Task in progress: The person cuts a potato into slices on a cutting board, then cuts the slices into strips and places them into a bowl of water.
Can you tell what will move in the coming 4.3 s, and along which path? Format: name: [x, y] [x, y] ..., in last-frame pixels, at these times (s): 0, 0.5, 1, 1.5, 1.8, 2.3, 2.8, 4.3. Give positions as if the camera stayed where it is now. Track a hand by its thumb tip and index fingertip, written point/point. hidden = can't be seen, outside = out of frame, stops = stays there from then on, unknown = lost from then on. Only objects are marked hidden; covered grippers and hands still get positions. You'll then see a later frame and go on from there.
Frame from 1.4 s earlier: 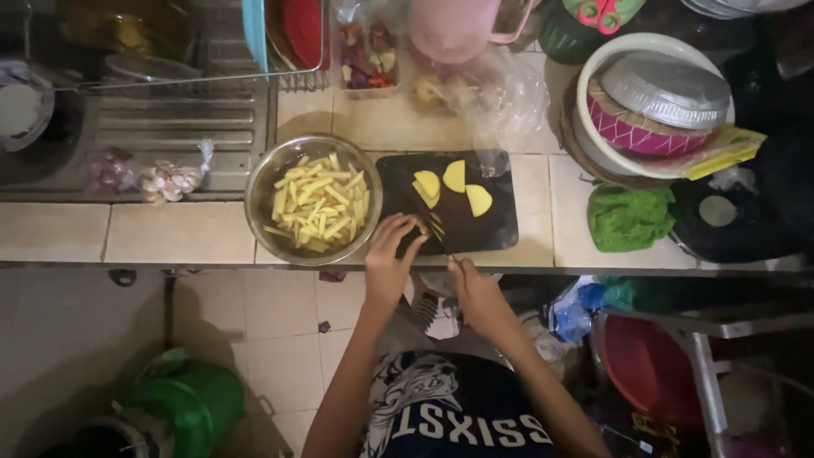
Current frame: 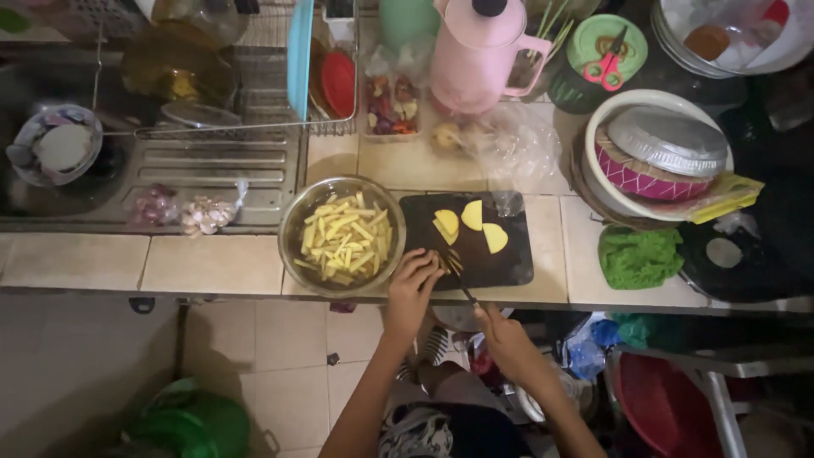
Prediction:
black kitchen knife: [467, 291] [465, 283] [467, 284] [466, 287] [464, 287] [448, 265] [447, 268] [504, 279]
bunch of potato strips: [448, 262] [451, 257] [449, 256] [449, 258] [450, 258] [448, 258] [448, 257] [454, 242]
left hand: [441, 273]/[436, 259] [441, 265]/[436, 252] [440, 267]/[438, 251] [439, 267]/[438, 252] [440, 267]/[438, 254] [438, 266]/[436, 253] [440, 268]/[434, 256] [456, 253]/[460, 242]
right hand: [479, 313]/[481, 295] [479, 311]/[480, 312] [483, 315]/[486, 321] [480, 317]/[486, 324] [478, 313]/[482, 319] [458, 300]/[460, 288] [454, 294]/[465, 291] [528, 303]/[511, 327]

